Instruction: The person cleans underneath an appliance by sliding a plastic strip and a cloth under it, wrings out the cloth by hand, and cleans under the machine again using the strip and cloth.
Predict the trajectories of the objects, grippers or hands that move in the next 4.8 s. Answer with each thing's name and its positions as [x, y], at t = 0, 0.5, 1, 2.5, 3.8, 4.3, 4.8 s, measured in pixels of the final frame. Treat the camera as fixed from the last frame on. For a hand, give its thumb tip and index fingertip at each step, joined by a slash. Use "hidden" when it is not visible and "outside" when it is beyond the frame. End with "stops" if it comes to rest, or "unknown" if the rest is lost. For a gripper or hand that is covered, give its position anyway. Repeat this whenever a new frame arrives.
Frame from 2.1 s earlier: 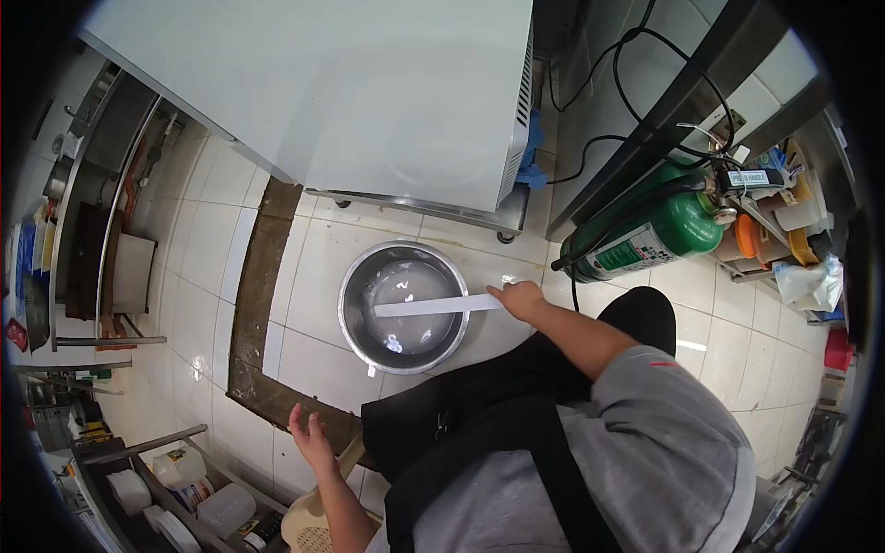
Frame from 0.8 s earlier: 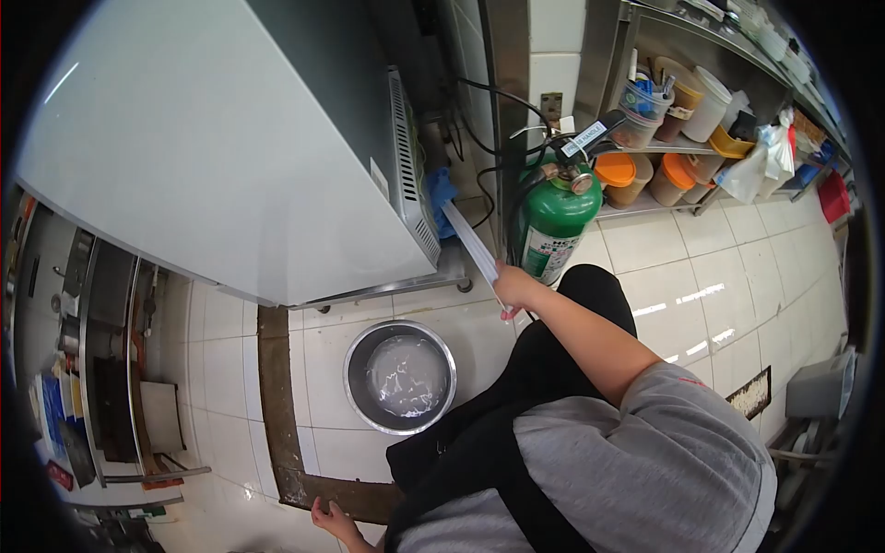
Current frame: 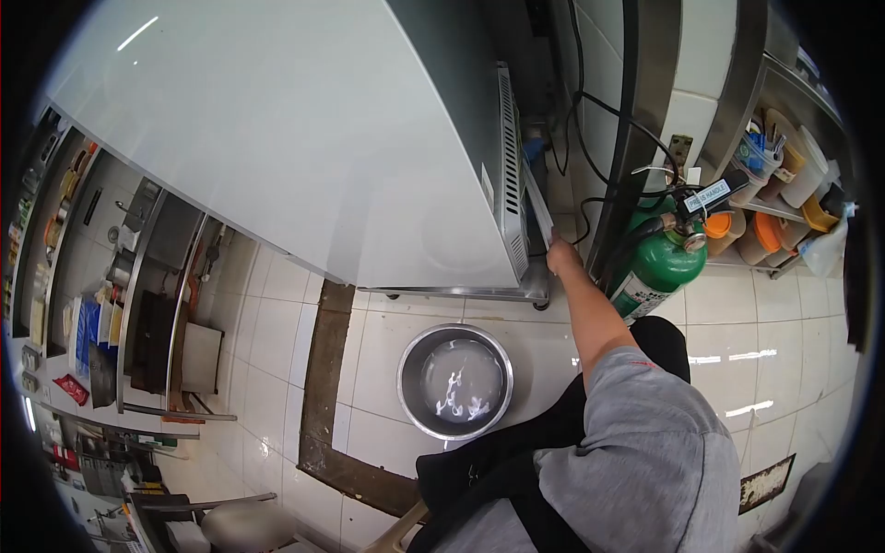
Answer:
white plastic strip: [539, 207] [551, 184] [554, 219] [546, 187] [562, 229] [548, 291] [541, 258]
blue cloth: [532, 152] [529, 151] [536, 172] [530, 147] hidden hidden hidden
left hand: [350, 534]/[335, 531] [350, 514]/[332, 510] [351, 500]/[329, 494] [369, 527]/[334, 524] outside outside [590, 527]/[537, 521]
right hand: [550, 247]/[553, 229] [560, 241]/[566, 216] [568, 264]/[566, 241] [556, 230]/[558, 209] [577, 250]/[577, 236] [598, 318]/[579, 297] [577, 293]/[565, 267]

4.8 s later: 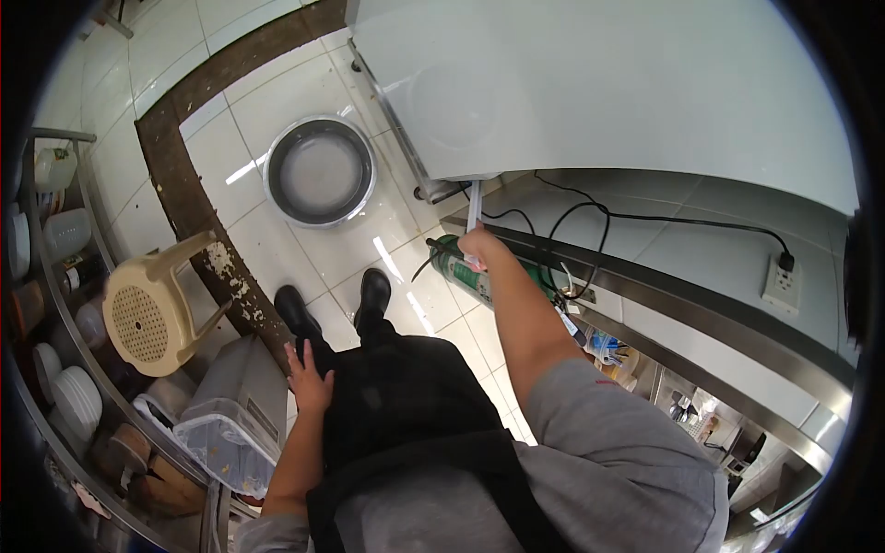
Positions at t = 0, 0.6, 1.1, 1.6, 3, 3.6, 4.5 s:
white plastic strip: [474, 205] [472, 214] [478, 196] [480, 182] [506, 202] [531, 190] [477, 225]
blue cloth: hidden [467, 186] hidden hidden [498, 178] [515, 169] [403, 222]
left hand: [329, 374]/[304, 341] [312, 387]/[289, 357] [332, 386]/[314, 363] [363, 359]/[348, 340] [337, 387]/[320, 369] [357, 378]/[341, 360] [320, 419]/[305, 397]
right hand: [464, 246]/[474, 223] [458, 258]/[473, 234] [456, 230]/[474, 211] [450, 213]/[477, 193] [493, 203]/[500, 201] [527, 197]/[529, 197] [510, 263]/[503, 239]

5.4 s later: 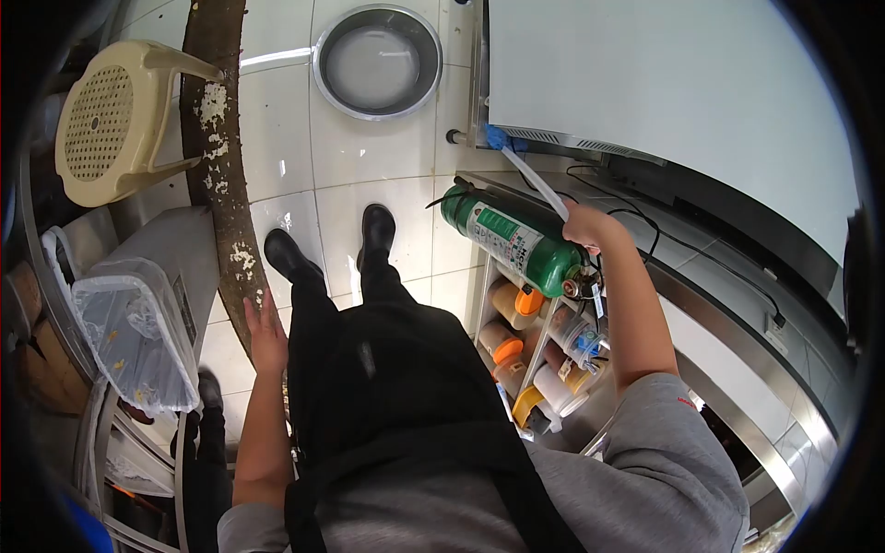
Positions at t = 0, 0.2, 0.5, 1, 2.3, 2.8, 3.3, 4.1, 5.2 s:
white plastic strip: [541, 185] [535, 174] [530, 175] [540, 171] [414, 136] [98, 150] [71, 170] [79, 153] [79, 153]
blue cloth: [498, 138] [496, 138] [493, 137] [486, 135] [488, 117] [488, 117] [486, 113] [509, 90] [268, 74]
left hand: [274, 324]/[266, 289] [275, 324]/[268, 290] [286, 321]/[277, 286] [290, 319]/[283, 286] [368, 264]/[360, 263] [113, 160]/[106, 173] [87, 173]/[68, 194] [444, 134]/[440, 142] [259, 139]/[271, 137]
right hand: [572, 231]/[563, 205] [569, 224]/[560, 194] [555, 217]/[548, 195] [581, 231]/[567, 198] [489, 251]/[490, 187] [288, 239]/[295, 191] [474, 139]/[474, 139] [496, 134]/[492, 138] [262, 118]/[273, 110]

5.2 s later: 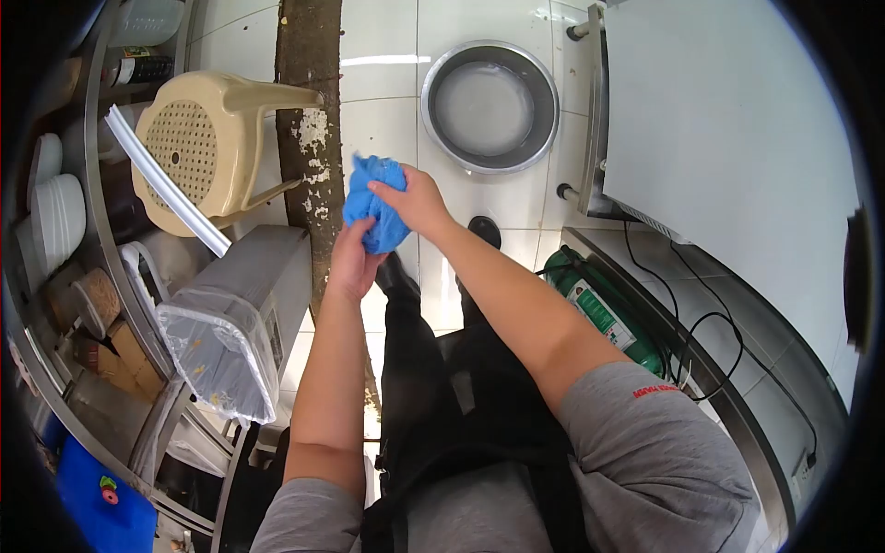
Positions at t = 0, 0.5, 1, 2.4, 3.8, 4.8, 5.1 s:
blue cloth: [376, 202] [392, 201] [588, 121] [535, 98] [604, 214] [492, 245] [587, 246]
left hand: [365, 214]/[378, 206] [349, 164]/[372, 171] [570, 165]/[558, 149] [544, 150]/[532, 146] [576, 245]/[575, 239] [468, 244]/[462, 236] [517, 266]/[515, 246]
right hand: [368, 193]/[380, 177] [364, 214]/[381, 208] [514, 93]/[503, 92] [510, 96]/[516, 120] [496, 163]/[529, 189] [496, 265]/[511, 221] [601, 258]/[613, 246]

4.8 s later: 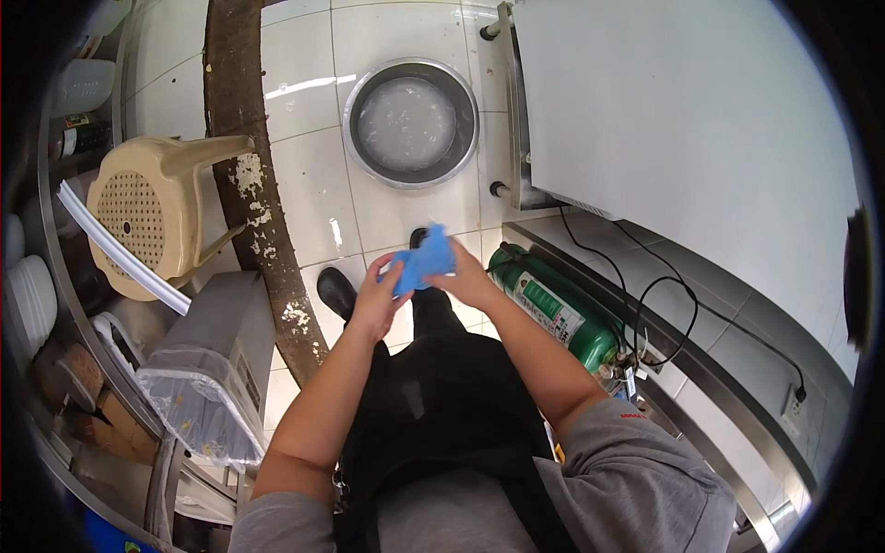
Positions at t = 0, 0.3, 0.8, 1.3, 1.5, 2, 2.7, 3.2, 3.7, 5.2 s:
white plastic strip: [118, 253] [118, 253] [118, 253] [113, 251] [115, 246] [385, 290] [540, 303] [544, 291] [545, 276] [604, 292]
blue cloth: [423, 261] [522, 240] [536, 199] [538, 200] [538, 200] [538, 200] [538, 197] [529, 197] [532, 196] [538, 196]
left hand: [401, 264]/[396, 257] [451, 275]/[448, 256] [341, 311]/[332, 301] [163, 292]/[144, 319] [176, 272]/[175, 281] [366, 401]/[348, 386] [440, 399]/[444, 365] [268, 390]/[256, 364] [274, 386]/[265, 362] [320, 392]/[314, 373]
right hand: [432, 278]/[438, 235] [537, 249]/[548, 236] [535, 214]/[543, 215] [450, 261]/[454, 246] [402, 290]/[407, 272] [355, 385]/[367, 357] [505, 331]/[526, 320] [515, 324]/[531, 291] [525, 311]/[540, 279] [581, 314]/[586, 289]

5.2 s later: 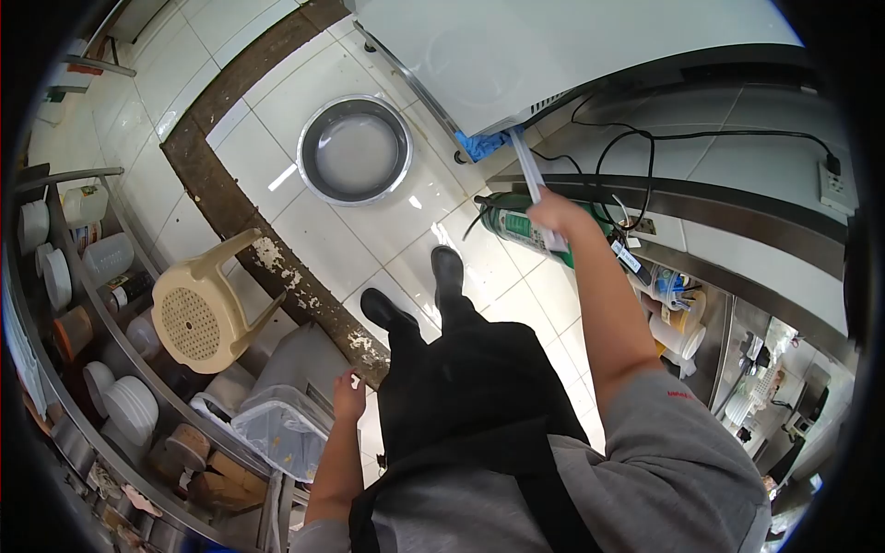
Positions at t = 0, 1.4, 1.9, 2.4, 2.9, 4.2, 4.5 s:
white plastic strip: [535, 185] [568, 150] [565, 138] [566, 135] [568, 140] [504, 165] [504, 159]
blue cloth: [483, 142] [528, 125] [555, 112] [563, 101] [571, 91] hidden hidden
left hand: [363, 382]/[354, 370] [398, 365]/[392, 353] [425, 348]/[416, 336] [432, 335]/[418, 320] [426, 344]/[411, 330] [205, 352]/[187, 348] [240, 310]/[213, 300]
right hand: [531, 217]/[534, 193] [559, 151]/[565, 151] [549, 135]/[554, 133] [553, 129]/[555, 128] [553, 140]/[557, 139] [483, 205]/[506, 196] [480, 202]/[503, 181]

